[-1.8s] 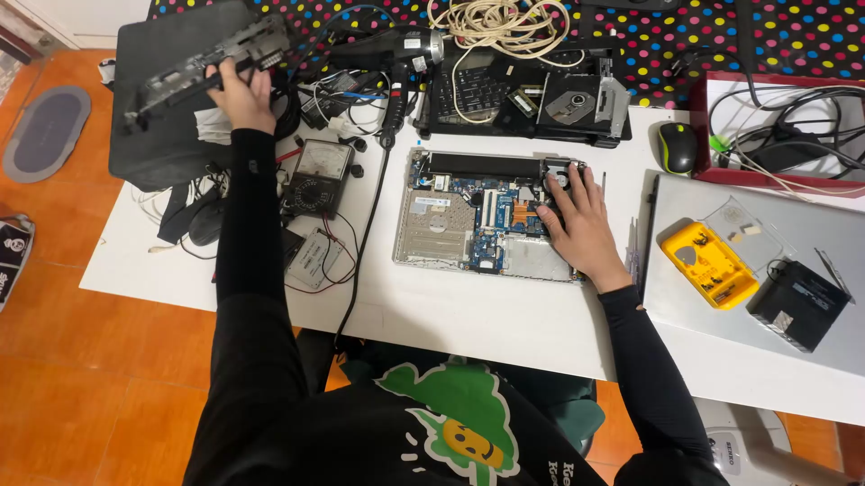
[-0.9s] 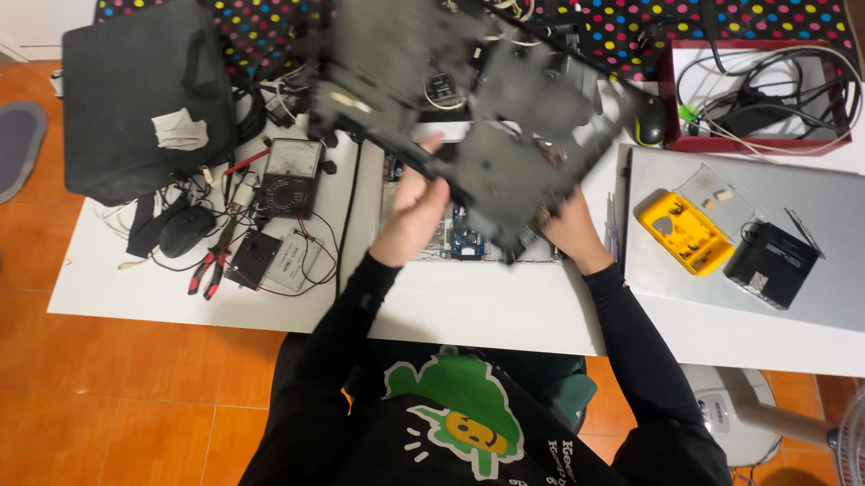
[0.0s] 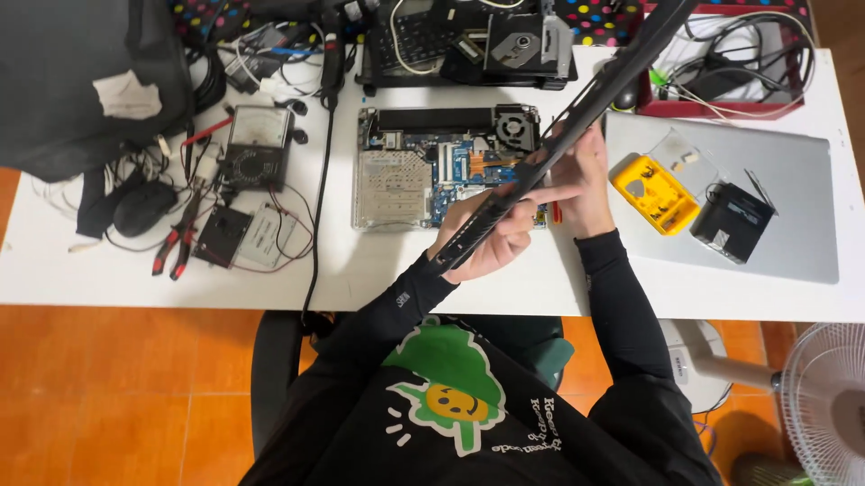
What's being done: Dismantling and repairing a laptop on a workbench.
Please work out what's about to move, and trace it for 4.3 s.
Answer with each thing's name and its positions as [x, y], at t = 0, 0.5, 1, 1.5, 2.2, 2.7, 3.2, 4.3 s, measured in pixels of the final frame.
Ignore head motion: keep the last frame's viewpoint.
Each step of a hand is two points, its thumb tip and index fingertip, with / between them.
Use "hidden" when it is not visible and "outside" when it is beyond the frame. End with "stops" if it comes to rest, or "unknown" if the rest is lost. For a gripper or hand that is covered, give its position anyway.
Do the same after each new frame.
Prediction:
black laptop bottom cover: [574, 124] [538, 110] [509, 92] [481, 83] [490, 214] [445, 224] [479, 105] [459, 150]
left hand: [498, 185]/[569, 199] [446, 219]/[477, 208] [365, 199]/[395, 137] [480, 148]/[465, 112] [430, 207]/[460, 191] [387, 167]/[403, 191] [370, 84]/[378, 57] [374, 151]/[357, 126]
right hand: [590, 134]/[568, 128] [621, 132]/[605, 111] [596, 134]/[588, 124] [560, 147]/[556, 131] [640, 116]/[572, 120] [537, 181]/[520, 155] [580, 125]/[582, 103] [536, 149]/[551, 129]

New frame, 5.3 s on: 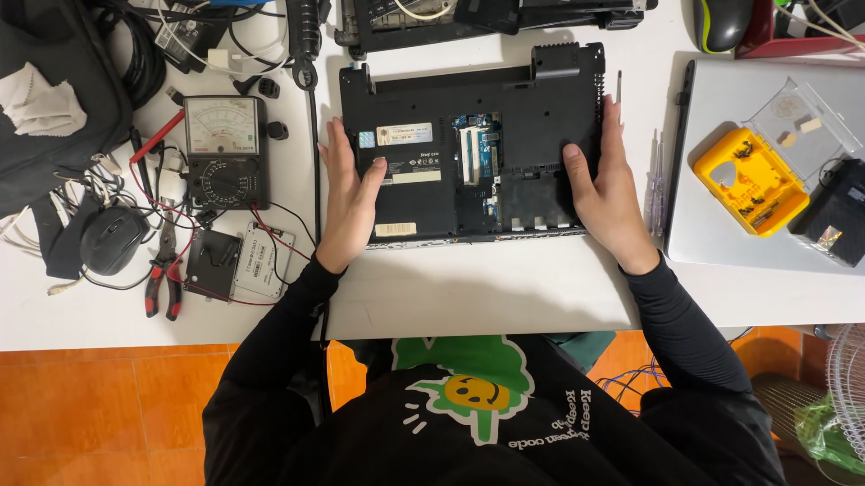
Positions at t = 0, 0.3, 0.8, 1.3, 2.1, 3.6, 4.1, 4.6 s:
left hand: [381, 162]/[334, 124] [387, 161]/[338, 124] [393, 159]/[337, 115] [395, 153]/[343, 107] [392, 149]/[344, 102] [405, 167]/[337, 124] [405, 167]/[339, 119] [401, 162]/[360, 106]
right hand: [570, 150]/[614, 99] [571, 149]/[614, 98] [571, 143]/[612, 94] [572, 140]/[613, 93] [571, 136]/[610, 85] [575, 148]/[584, 127] [579, 142]/[604, 102] [569, 149]/[602, 99]

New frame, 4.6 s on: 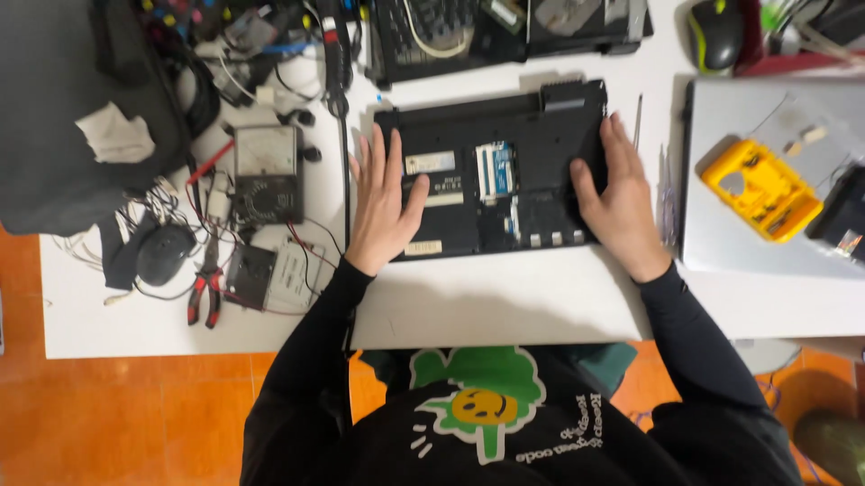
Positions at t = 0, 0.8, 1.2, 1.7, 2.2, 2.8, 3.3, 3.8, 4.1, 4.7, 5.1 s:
left hand: [423, 180]/[387, 131] [447, 167]/[408, 123] [446, 162]/[409, 116] [443, 181]/[403, 137] [451, 177]/[402, 134] [451, 177]/[405, 134] [420, 144]/[392, 116] [431, 164]/[399, 125] [442, 175]/[421, 132] [448, 193]/[422, 150] [456, 193]/[429, 153]
right hand: [579, 165]/[608, 120] [556, 160]/[576, 109] [551, 152]/[571, 101] [559, 152]/[570, 112] [556, 152]/[568, 111] [551, 152]/[565, 113] [552, 123]/[556, 94] [552, 125]/[555, 98] [525, 141]/[534, 99] [549, 160]/[561, 119] [582, 168]/[580, 135]

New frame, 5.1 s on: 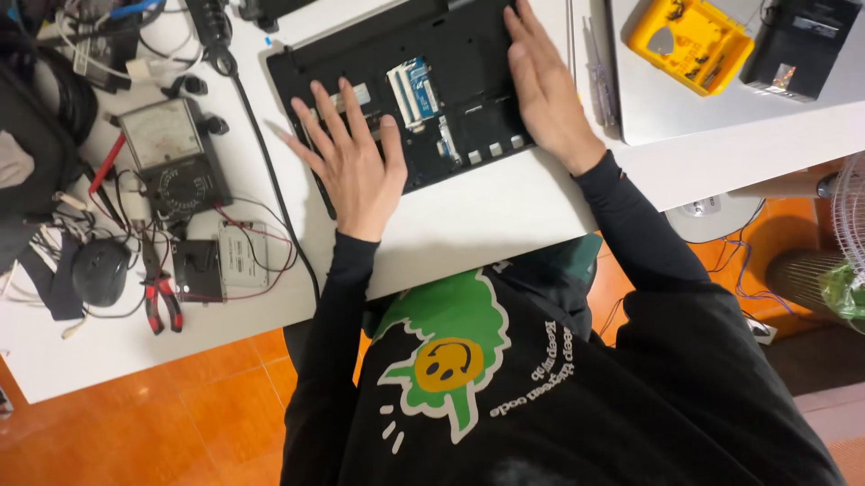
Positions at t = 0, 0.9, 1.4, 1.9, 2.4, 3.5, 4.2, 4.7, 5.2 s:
black laptop bottom cover: [412, 92] [414, 88] [403, 98] [394, 97] [390, 93] [409, 90] [407, 86] [401, 80] [400, 89]
left hand: [388, 121]/[345, 81] [330, 61]/[289, 26] [365, 54]/[349, 31] [381, 49]/[379, 42] [379, 44]/[374, 38] [292, 66]/[256, 33] [285, 60]/[259, 30] [291, 168]/[288, 156] [298, 136]/[297, 160]
right hand: [516, 52]/[509, 13] outside [440, 16]/outside [449, 2]/outside [440, 5]/outside [483, 23]/outside [483, 27]/outside [494, 18]/outside [486, 21]/outside

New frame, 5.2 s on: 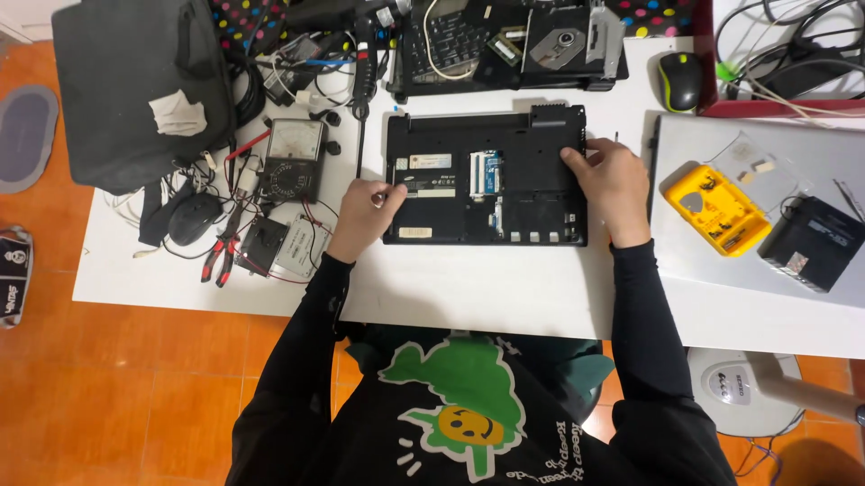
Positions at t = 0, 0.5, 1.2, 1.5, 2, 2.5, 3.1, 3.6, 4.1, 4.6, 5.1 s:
black laptop bottom cover: [487, 178] [486, 176] [504, 113] [509, 85] [507, 86] [507, 92] [508, 105] [511, 106] [488, 123] [485, 124] [470, 137]
left hand: [400, 185]/[390, 203] [400, 178]/[393, 187] [388, 93]/[391, 100] [472, 174]/[474, 154] [527, 151]/[531, 139] [528, 155]/[532, 143] [539, 160]/[538, 138] [471, 159]/[476, 138] [353, 113]/[381, 103] [359, 103]/[386, 100] [354, 118]/[369, 86]
right hand: [564, 153]/[589, 146] [580, 146]/[590, 146] [596, 126]/[596, 111] [603, 108]/[603, 105] [612, 114]/[614, 103] [616, 114]/[616, 104] [617, 121]/[616, 106] [622, 118]/[619, 102] [611, 126]/[600, 106] [618, 131]/[615, 110] [588, 134]/[586, 115]

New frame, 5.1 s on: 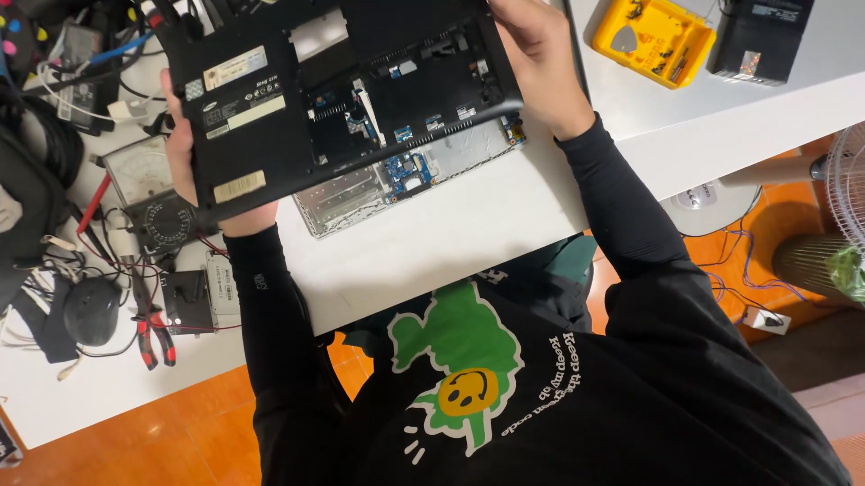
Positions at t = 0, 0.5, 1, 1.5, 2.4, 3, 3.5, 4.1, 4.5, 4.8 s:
black laptop bottom cover: [338, 88] [354, 82] [376, 101] [378, 103] [387, 115] [387, 114] [388, 116] [385, 113] [388, 118] [396, 114]
left hand: [176, 126]/[175, 66] [216, 135]/[161, 64] [237, 116]/[217, 83] [249, 113]/[216, 78] [284, 113]/[233, 91] [287, 114]/[232, 93] [289, 115]/[237, 91] [284, 114]/[238, 79] [298, 104]/[247, 70] [256, 88]/[242, 58]
right hand: [481, 26]/outside outside [497, 10]/outside [480, 22]/outside [447, 59]/outside [447, 62]/outside [446, 67]/outside [441, 72]/outside [440, 70]/outside [447, 68]/outside

